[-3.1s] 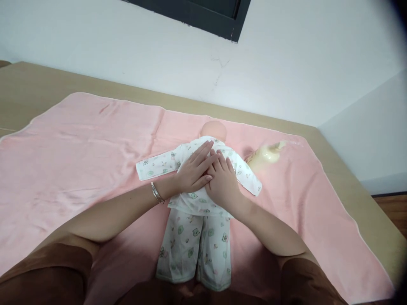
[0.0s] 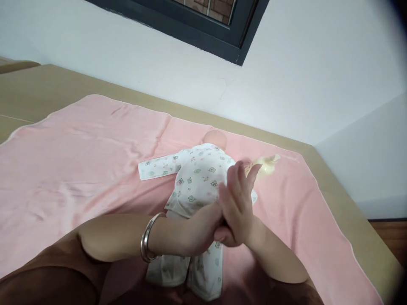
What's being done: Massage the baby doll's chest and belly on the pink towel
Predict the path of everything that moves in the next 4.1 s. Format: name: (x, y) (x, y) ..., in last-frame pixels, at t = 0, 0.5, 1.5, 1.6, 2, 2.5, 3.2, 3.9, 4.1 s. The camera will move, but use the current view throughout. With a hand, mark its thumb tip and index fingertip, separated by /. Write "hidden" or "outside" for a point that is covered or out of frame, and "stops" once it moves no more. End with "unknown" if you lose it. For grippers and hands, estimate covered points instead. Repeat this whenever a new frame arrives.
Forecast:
left hand: (242, 204)/(256, 182) (194, 132)/(208, 130) (201, 148)/(210, 150) (201, 148)/(210, 150) (204, 159)/(210, 153) (207, 161)/(212, 157) (208, 163)/(211, 158) (207, 164)/(210, 156) (207, 163)/(208, 153)
right hand: (194, 243)/(197, 189) (202, 175)/(195, 161) (199, 180)/(193, 168) (206, 172)/(198, 164) (210, 167)/(221, 155) (211, 171)/(215, 159) (213, 172)/(219, 160) (213, 170)/(219, 157) (213, 168)/(219, 154)

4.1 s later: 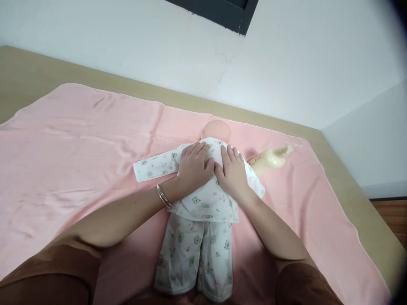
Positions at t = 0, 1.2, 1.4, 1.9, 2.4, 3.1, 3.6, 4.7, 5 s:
left hand: (210, 159)/(210, 147) (209, 155)/(209, 144) (210, 156)/(213, 148) (210, 155)/(211, 144) (212, 158)/(211, 145) (209, 158)/(211, 147) (208, 157)/(208, 146) (206, 164)/(207, 148) (205, 168)/(209, 157)
right hand: (216, 164)/(222, 147) (216, 159)/(218, 144) (216, 161)/(219, 145) (215, 161)/(222, 145) (215, 166)/(219, 149) (216, 165)/(224, 149) (213, 165)/(217, 147) (213, 159)/(220, 144) (210, 175)/(210, 159)

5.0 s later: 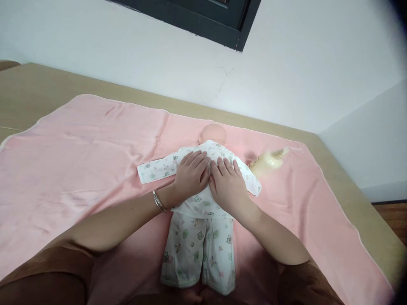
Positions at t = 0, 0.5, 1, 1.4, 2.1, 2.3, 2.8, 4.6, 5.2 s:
left hand: (207, 169)/(211, 159) (207, 169)/(213, 161) (203, 164)/(205, 147) (201, 164)/(204, 148) (209, 166)/(209, 152) (216, 184)/(220, 168) (265, 141)/(278, 155) (219, 157)/(244, 157) unknown
right hand: (212, 175)/(212, 161) (211, 172)/(213, 157) (218, 164)/(216, 148) (210, 172)/(207, 155) (226, 200)/(215, 178) (271, 178)/(265, 151) (281, 163)/(278, 147) (204, 252)/(212, 203) unknown

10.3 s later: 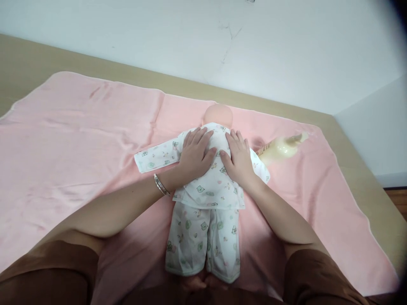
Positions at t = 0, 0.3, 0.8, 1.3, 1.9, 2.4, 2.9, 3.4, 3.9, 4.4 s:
left hand: (215, 148)/(214, 133) (214, 148)/(213, 133) (215, 149)/(216, 134) (215, 150)/(212, 133) (215, 151)/(212, 133) (215, 151)/(215, 142) (214, 150)/(214, 140) (214, 150)/(213, 135) stops
right hand: (221, 151)/(225, 134) (221, 150)/(224, 134) (222, 151)/(223, 134) (223, 152)/(225, 137) (222, 153)/(228, 137) (221, 158)/(223, 145) (220, 154)/(225, 140) stops

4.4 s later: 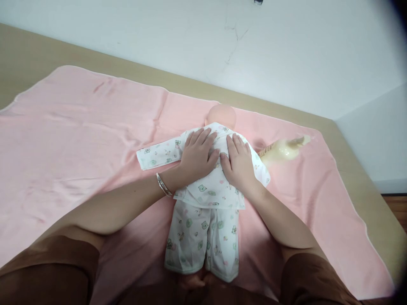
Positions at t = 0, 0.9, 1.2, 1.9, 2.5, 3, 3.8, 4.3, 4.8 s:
left hand: (217, 150)/(217, 135) (217, 150)/(217, 136) (217, 149)/(217, 136) (216, 149)/(219, 140) (216, 150)/(214, 131) (214, 150)/(216, 137) (214, 150)/(219, 140) (214, 148)/(215, 132) (210, 145)/(215, 136)
right hand: (222, 154)/(226, 137) (222, 153)/(226, 136) (221, 154)/(226, 137) (223, 157)/(227, 141) (222, 155)/(231, 136) (222, 157)/(226, 140) (223, 158)/(225, 143) (223, 157)/(226, 136) (219, 165)/(211, 151)

